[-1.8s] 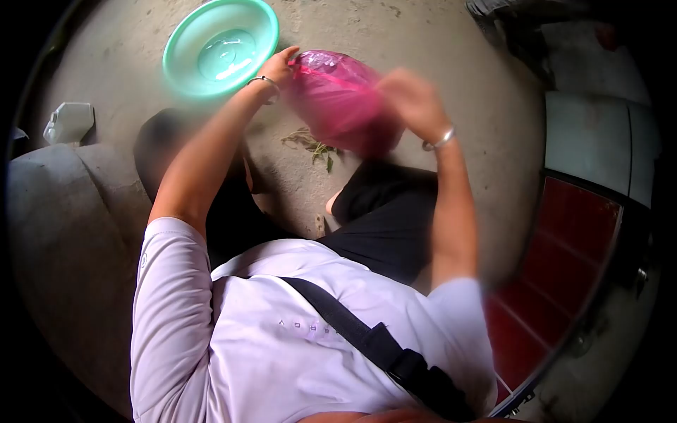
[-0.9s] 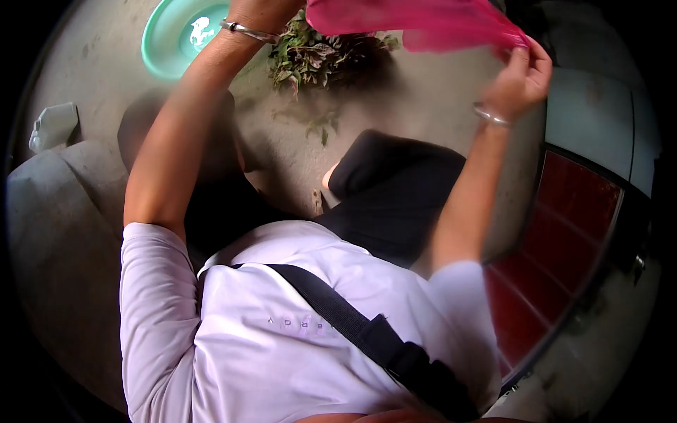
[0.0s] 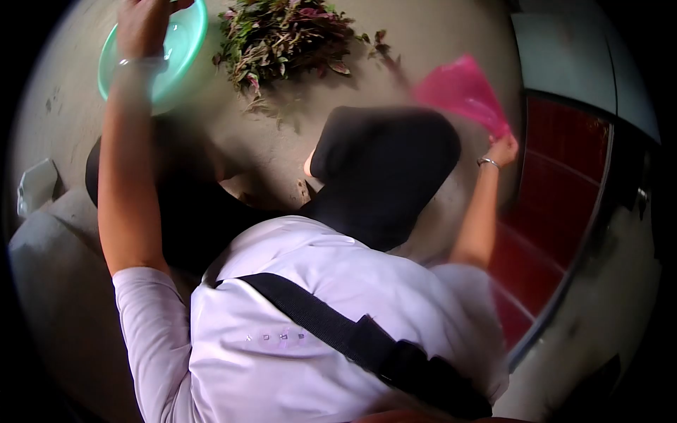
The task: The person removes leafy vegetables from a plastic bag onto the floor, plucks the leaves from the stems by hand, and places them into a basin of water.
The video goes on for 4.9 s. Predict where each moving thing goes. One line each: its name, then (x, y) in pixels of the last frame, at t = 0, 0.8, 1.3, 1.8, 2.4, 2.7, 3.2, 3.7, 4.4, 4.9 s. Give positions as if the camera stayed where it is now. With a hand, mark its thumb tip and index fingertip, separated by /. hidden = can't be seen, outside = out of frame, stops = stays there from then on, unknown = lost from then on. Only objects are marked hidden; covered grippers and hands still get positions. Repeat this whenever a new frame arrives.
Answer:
pink plastic bag: (465, 93) (453, 134) stops
green and purple leafy sprigs: (379, 48) (379, 48) (379, 48) (390, 50) (375, 38) (373, 36) (387, 28) outside outside (326, 9)
left hand: outside (225, 2)/(226, 2) (244, 19)/(242, 22) (249, 23)/(249, 24) (250, 33)/(257, 28) (259, 27)/(260, 29) (251, 37)/(252, 38) (330, 25)/(336, 30) (308, 35)/(311, 32) (293, 50)/(304, 43)
right hand: (506, 135)/(506, 132) (398, 102)/(397, 101) (385, 89)/(388, 90) (390, 84)/(392, 87) (365, 54)/(371, 56) (364, 56)/(368, 56) (384, 46)/(390, 43) (418, 45)/(422, 22) (353, 48)/(353, 33) (357, 47)/(349, 39)

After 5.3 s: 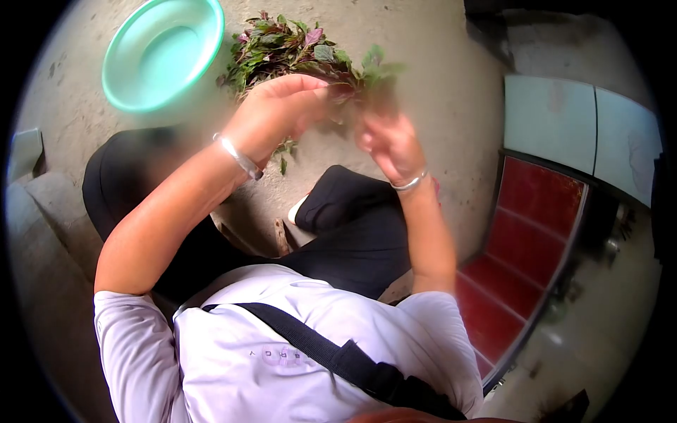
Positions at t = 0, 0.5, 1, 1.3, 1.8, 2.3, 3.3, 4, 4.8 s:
green and purple leafy sprigs: (366, 78) (382, 83) (375, 84) (367, 88) (368, 89) (348, 95) (345, 95) (330, 95) (299, 95)
left hand: (326, 89)/(329, 91) (336, 75)/(328, 74) (345, 99)/(325, 84) (356, 111)/(318, 84) (324, 100)/(333, 92) (337, 114)/(339, 111) (340, 114)/(344, 115) (338, 108)/(343, 112) (315, 100)/(317, 108)
right hand: (371, 117)/(369, 107) (368, 127)/(374, 107) (367, 126)/(374, 102) (357, 118)/(365, 105) (361, 117)/(360, 111) (341, 125)/(349, 121) (355, 119)/(358, 103) (360, 118)/(360, 113) (376, 108)/(377, 106)

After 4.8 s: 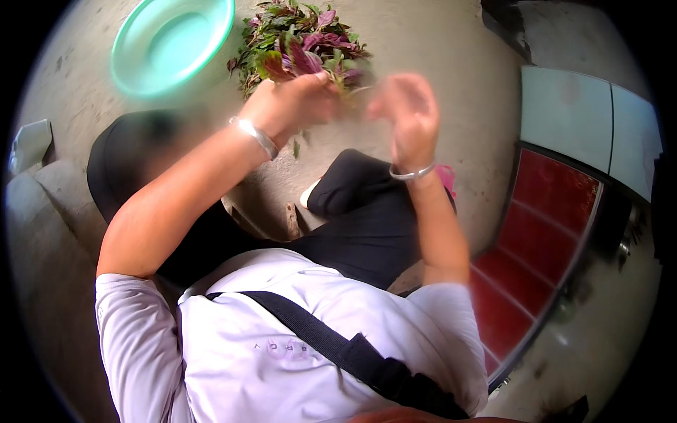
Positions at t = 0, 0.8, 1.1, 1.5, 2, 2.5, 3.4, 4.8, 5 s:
green and purple leafy sprigs: (307, 66) (181, 31) (181, 36) (181, 44) stops
purple-leaved vegetable sprig: hidden (327, 23) (324, 20) (340, 41) (330, 43) (336, 32) (342, 48) (361, 59) (363, 60)
left hand: (325, 75)/(328, 84) (151, 10)/(151, 15) outside outside (325, 74)/(326, 74) (321, 80)/(323, 74) (340, 105)/(350, 108) (340, 103)/(346, 95) (338, 98)/(347, 90)
right hand: (390, 83)/(391, 82) (341, 45)/(341, 46) (306, 35)/(320, 41) (334, 49)/(332, 53) (345, 92)/(348, 87) (384, 76)/(375, 57) (360, 86)/(356, 73) (368, 72)/(368, 77) (370, 74)/(368, 79)

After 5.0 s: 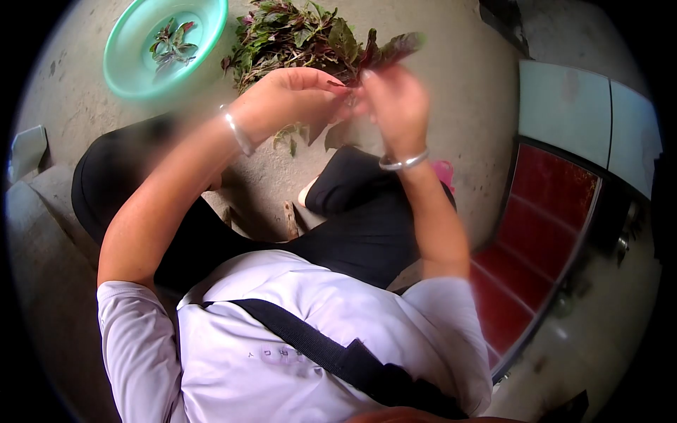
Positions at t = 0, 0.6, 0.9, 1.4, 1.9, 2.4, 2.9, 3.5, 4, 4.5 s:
purple-leaved vegetable sprig: (362, 59) (360, 58) (356, 58) (343, 65) (342, 65) (356, 59) (363, 57) (388, 45) (369, 51) (345, 46)
left hand: (335, 98)/(345, 90) (338, 100)/(343, 93) (334, 86)/(337, 93) (316, 67)/(328, 77) (307, 54)/(323, 67) (320, 76)/(323, 61) (322, 95)/(320, 95) (312, 151)/(312, 140) (341, 118)/(344, 112) (312, 172)/(311, 154)
right hand: (369, 73)/(367, 78) (365, 73)/(366, 78) (360, 77)/(361, 80) (344, 87)/(349, 77) (350, 84)/(357, 74) (360, 78)/(366, 70) (375, 69)/(378, 67) (398, 61)/(398, 61) (372, 66)/(374, 64) (333, 59)/(339, 59)

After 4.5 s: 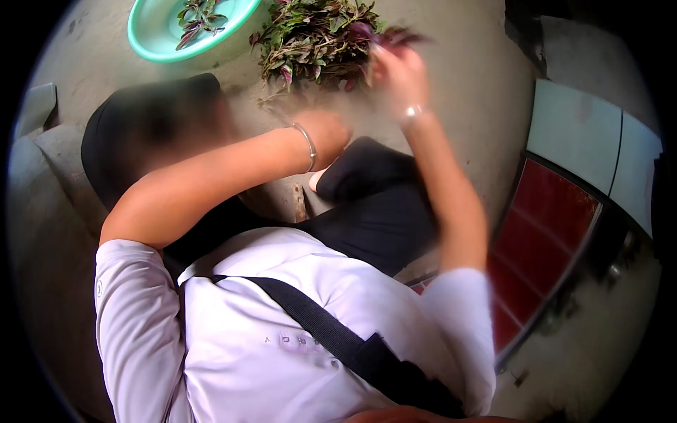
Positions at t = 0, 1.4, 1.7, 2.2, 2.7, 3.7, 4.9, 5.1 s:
green-leaved vegetable sprig: hidden (368, 67) (387, 68) (404, 54) (403, 59) (394, 54) (399, 62) (399, 59)
left hand: (337, 154)/(338, 137) (350, 67)/(353, 54) (372, 71)/(383, 74) (395, 74)/(403, 78) (387, 78)/(392, 85) (392, 72)/(392, 69) (386, 79)/(385, 78) (387, 76)/(384, 76)
right hand: (375, 49)/(379, 50) (384, 68)/(379, 63) (458, 74)/(444, 66) (425, 82)/(425, 69) (420, 81)/(419, 82) (411, 78)/(408, 81) (404, 83)/(409, 78) (407, 80)/(412, 77)

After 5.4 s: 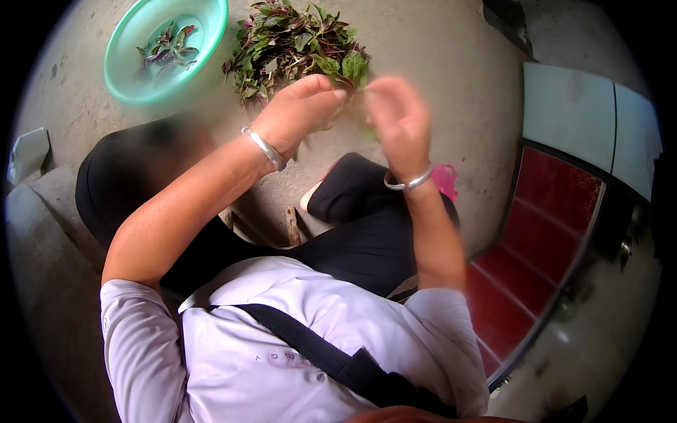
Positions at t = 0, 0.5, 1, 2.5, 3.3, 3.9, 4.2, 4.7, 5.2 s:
green-leaved vegetable sprig: (350, 74) (347, 72) (353, 72) (349, 85) (375, 79) (431, 73) (411, 79) (348, 76) (326, 101)
left hand: (343, 93)/(342, 96) (339, 90)/(343, 89) (336, 90)/(341, 81) (325, 81)/(339, 89) (335, 108)/(338, 122) (314, 126)/(320, 131) (308, 130)/(315, 113) (344, 72)/(351, 66) (340, 80)/(349, 75)
right hand: (371, 95)/(373, 90) (374, 95)/(377, 88) (388, 88)/(383, 80) (430, 78)/(420, 78) (354, 94)/(353, 89) (414, 73)/(417, 63) (386, 89)/(384, 78) (358, 106)/(359, 96) (347, 112)/(347, 101)

